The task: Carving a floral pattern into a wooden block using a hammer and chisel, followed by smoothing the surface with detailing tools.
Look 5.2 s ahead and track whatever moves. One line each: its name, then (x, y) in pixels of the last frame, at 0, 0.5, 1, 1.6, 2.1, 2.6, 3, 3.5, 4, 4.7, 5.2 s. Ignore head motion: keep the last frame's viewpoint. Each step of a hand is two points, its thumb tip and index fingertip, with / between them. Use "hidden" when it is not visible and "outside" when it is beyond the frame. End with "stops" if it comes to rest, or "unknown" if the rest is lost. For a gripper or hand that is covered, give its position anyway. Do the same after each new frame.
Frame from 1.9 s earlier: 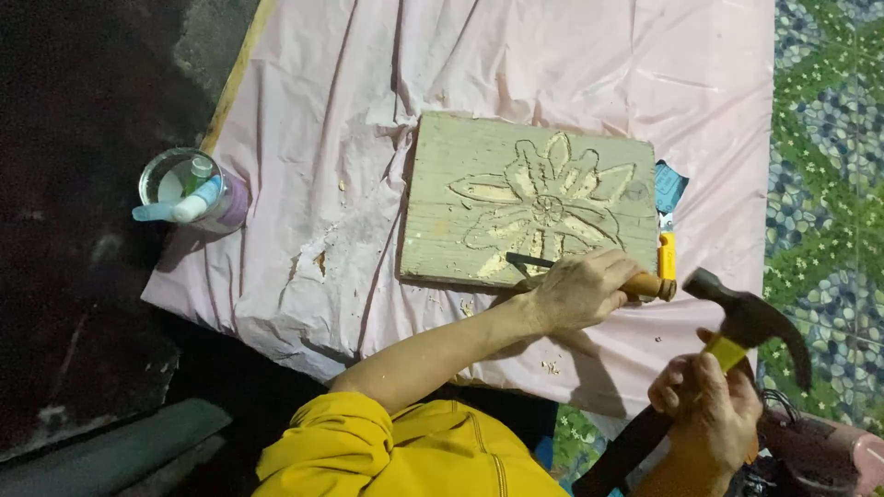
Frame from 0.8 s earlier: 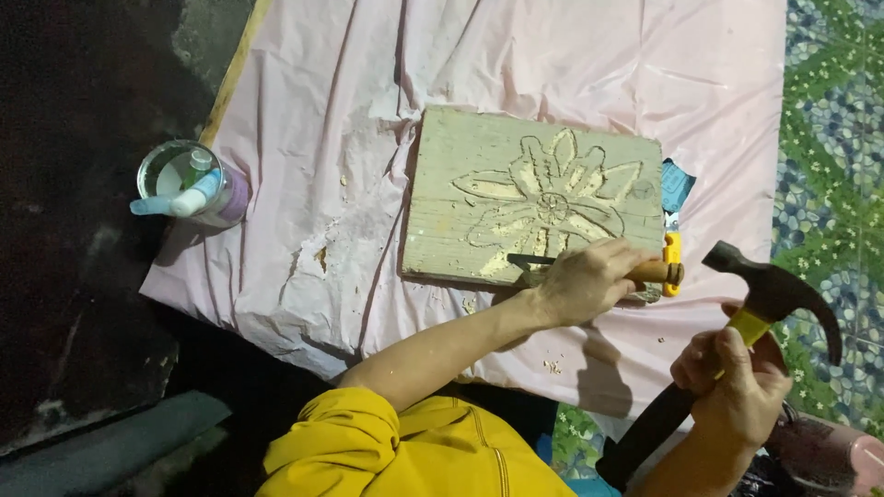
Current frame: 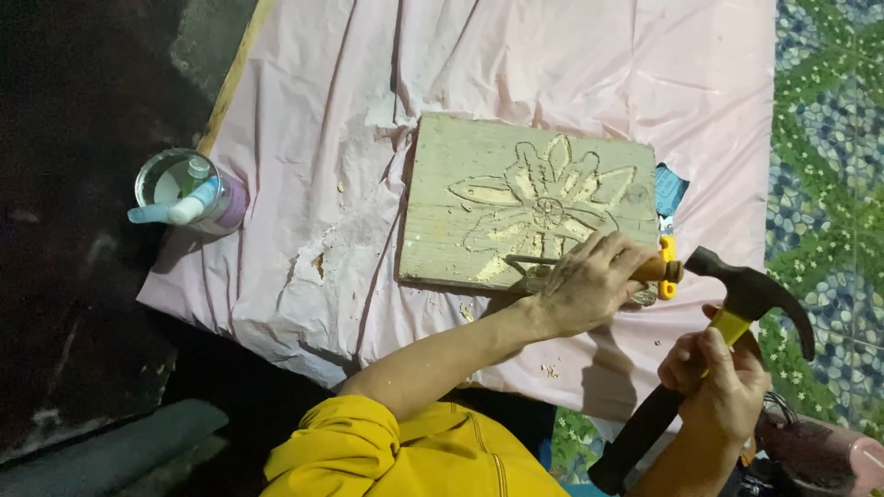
claw hammer with yellow and black handle: (722, 335) (735, 328) (736, 327) (737, 313) (727, 315) (728, 313) (727, 304) (732, 306) (709, 303) (689, 318) (662, 319)
wooden-handled chisel: (595, 265) (596, 258) (596, 258) (594, 255) (580, 250) (593, 261) (595, 255) (589, 253) (580, 253) (570, 249) (571, 259)
left hand: (637, 284)/(652, 250) (638, 272)/(648, 239) (633, 274)/(653, 240) (636, 271)/(644, 238) (617, 258)/(630, 230) (632, 276)/(650, 242) (638, 271)/(646, 235) (635, 268)/(639, 234) (631, 269)/(632, 239) (621, 264)/(622, 227) (620, 275)/(630, 241)
right hand: (713, 328)/(707, 307) (726, 321)/(720, 302) (726, 323)/(720, 304) (719, 306)/(716, 309) (715, 307)/(705, 302) (714, 309)/(706, 293) (706, 304)/(702, 290) (711, 299)/(710, 292) (691, 297)/(694, 308) (676, 311)/(671, 317) (647, 313)/(646, 320)

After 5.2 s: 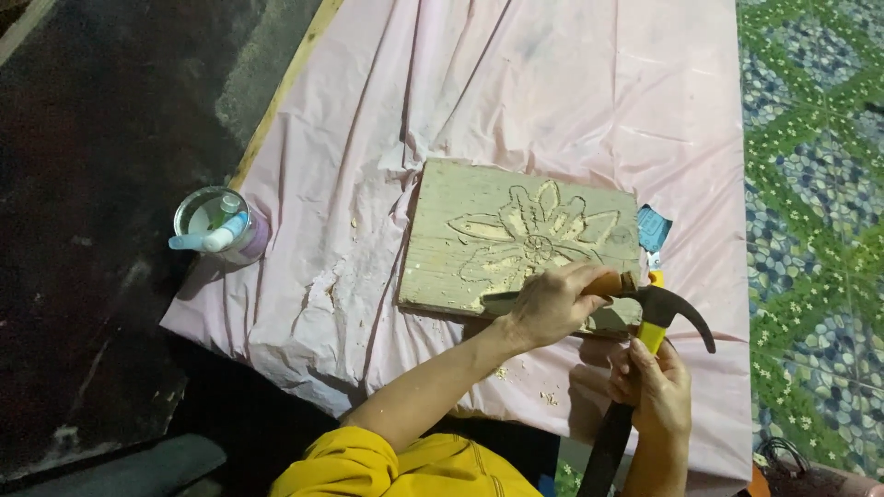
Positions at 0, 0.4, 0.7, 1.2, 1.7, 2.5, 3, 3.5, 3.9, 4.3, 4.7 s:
claw hammer with yellow and black handle: (648, 345) (652, 349) (657, 362) (662, 367) (706, 383) (670, 369) (686, 375) (677, 365) (668, 366) (644, 363) (600, 341)
wooden-handled chisel: (561, 289) (575, 300) (583, 350) (568, 313) (569, 309) (558, 305) (556, 303) (547, 302) (537, 293) (424, 250) (400, 263)
left hand: (606, 303)/(612, 271) (601, 312)/(633, 294) (607, 366)/(624, 338) (594, 332)/(615, 311) (606, 326)/(611, 301) (600, 324)/(592, 302) (597, 321)/(594, 298) (591, 322)/(585, 299) (576, 308)/(587, 279) (433, 245)/(431, 223) (408, 251)/(404, 241)
right hand: (634, 340)/(633, 347) (635, 346)/(637, 356) (646, 359)/(642, 351) (648, 358)/(649, 364) (691, 372)/(690, 354) (653, 365)/(653, 363) (671, 363)/(668, 378) (660, 356)/(661, 358) (653, 358)/(652, 364) (630, 356)/(631, 370) (587, 338)/(577, 322)

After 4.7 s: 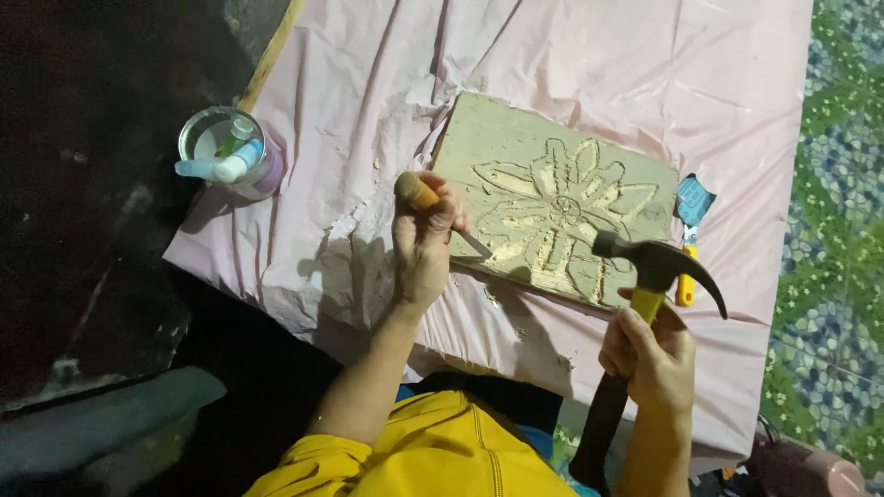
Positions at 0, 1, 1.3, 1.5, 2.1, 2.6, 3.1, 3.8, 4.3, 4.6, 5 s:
claw hammer with yellow and black handle: (641, 315) (417, 233) (413, 236) (440, 239) (436, 238) (447, 251) (438, 226) (439, 250) (445, 249) (454, 245) (568, 240)
wooden-handled chisel: (439, 213) (418, 249) (416, 247) (421, 249) (414, 255) (416, 261) (415, 247) (422, 258) (420, 254) (430, 257) (449, 240)
left hand: (450, 201)/(445, 188) (425, 254)/(418, 247) (420, 254)/(415, 244) (425, 240)/(401, 251) (422, 254)/(401, 243) (423, 263)/(412, 251) (427, 244)/(406, 234) (421, 261)/(417, 266) (436, 258)/(420, 259) (437, 252)/(429, 260) (446, 229)/(431, 226)
right hand: (628, 310)/(617, 292) (389, 259)/(379, 238) (387, 260)/(364, 221) (400, 259)/(386, 237) (409, 259)/(389, 226) (404, 266)/(396, 255) (413, 255)/(397, 214) (405, 272)/(386, 243) (401, 266)/(382, 233) (419, 261)/(402, 239) (545, 254)/(539, 214)

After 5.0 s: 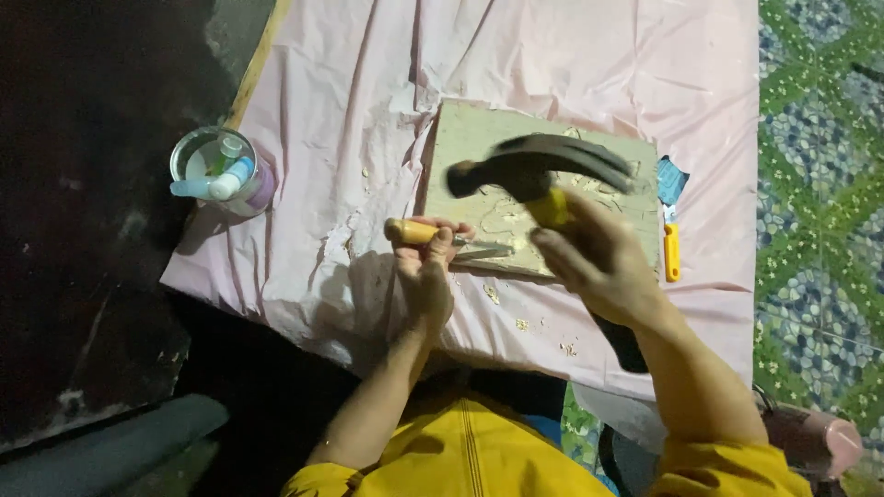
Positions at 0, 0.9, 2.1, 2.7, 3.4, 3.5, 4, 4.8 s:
claw hammer with yellow and black handle: (559, 221) (739, 296) (712, 286) (719, 294) (713, 286) (706, 290) (724, 292) (696, 276)
wooden-handled chisel: (445, 236) (606, 242) (595, 242) (591, 243) (594, 245) (585, 247) (597, 240) (578, 240)
left hand: (441, 225)/(425, 224) (637, 253)/(649, 229) (621, 239)/(638, 217) (622, 249)/(641, 222) (626, 255)/(637, 225) (622, 259)/(633, 231) (633, 255)/(644, 219) (619, 248)/(622, 221)
right hand: (539, 236)/(529, 199) (729, 292)/(718, 277) (700, 284)/(694, 267) (705, 285)/(696, 280) (694, 282)/(692, 271) (693, 287)/(688, 267) (711, 287)/(704, 276) (683, 271)/(677, 260)

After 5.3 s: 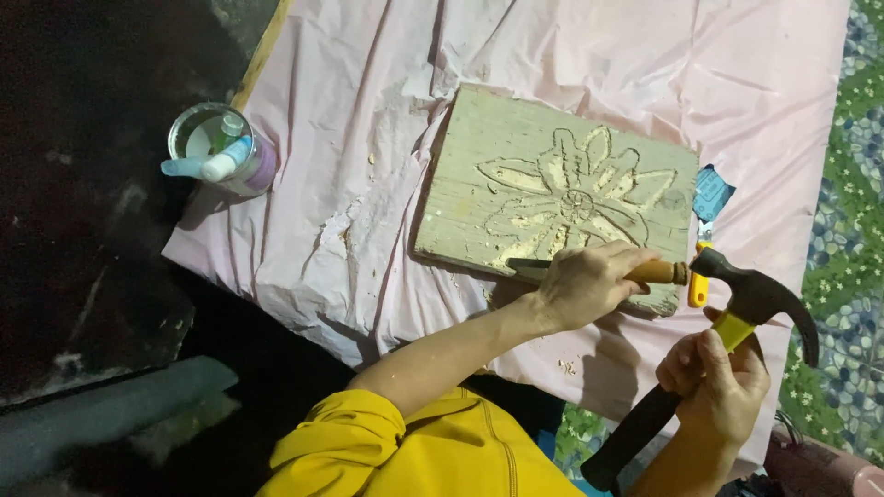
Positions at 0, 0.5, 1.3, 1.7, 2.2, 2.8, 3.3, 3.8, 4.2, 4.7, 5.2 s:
claw hammer with yellow and black handle: (722, 338) (719, 345) (724, 329) (723, 336) (725, 224) (748, 159) (742, 130) (746, 119) stops
wooden-handled chisel: (598, 268) (598, 267) (584, 261) (580, 256) (451, 220) (431, 229) (443, 181) (442, 182) (442, 176) (444, 168) (444, 168)
blue piece of sandpaper: (713, 193) (713, 193) (713, 193) (713, 193) (713, 193) (713, 193) (713, 193) (713, 193) (710, 191) (556, 251) (533, 221)
left hand: (639, 291)/(658, 254) (632, 281)/(658, 254) (629, 282)/(641, 247) (623, 257)/(646, 237) (495, 232)/(485, 205) (485, 233)/(467, 209) (486, 184)/(477, 162) (489, 187)/(480, 165) (489, 177)/(476, 144) (580, 233)/(587, 214) (560, 203)/(555, 213)
right hand: (710, 332)/(708, 313) (707, 337)/(703, 318) (709, 321)/(703, 322) (707, 331)/(701, 319) (701, 202)/(721, 193) (674, 138)/(685, 127) (687, 120)/(695, 100) (736, 109)/(763, 76) (698, 191)/(723, 180) (562, 232)/(584, 212) (543, 233)/(559, 204)

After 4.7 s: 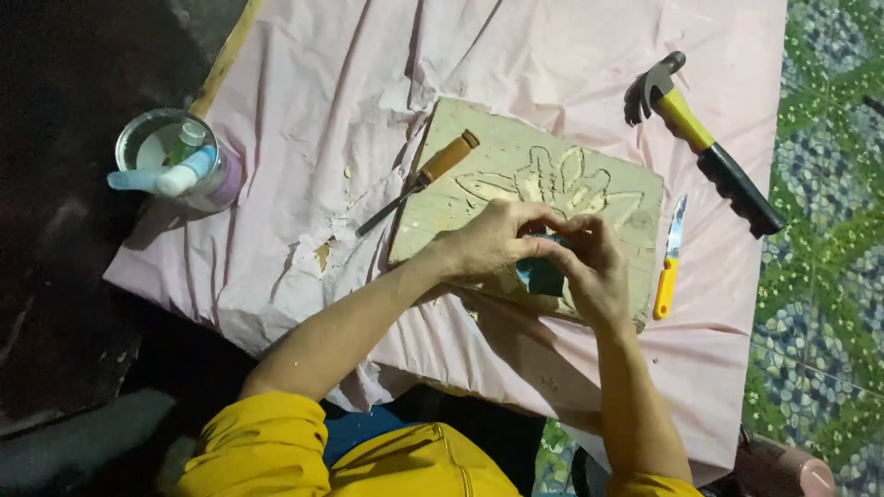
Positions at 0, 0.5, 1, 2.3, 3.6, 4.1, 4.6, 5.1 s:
blue piece of sandpaper: (543, 266) (516, 233) (508, 237) (507, 248) (529, 241) (496, 254) (486, 263) (488, 261)
left hand: (559, 247)/(566, 228) (540, 217)/(535, 227) (514, 186)/(502, 199) (477, 181)/(464, 142) stops
right hand: (541, 247)/(562, 227) (523, 248)/(539, 219) (520, 254)/(519, 244) (493, 277)/(492, 266) (535, 257)/(531, 256) (494, 263)/(500, 261) (490, 287)/(482, 273) (484, 282)/(486, 269)

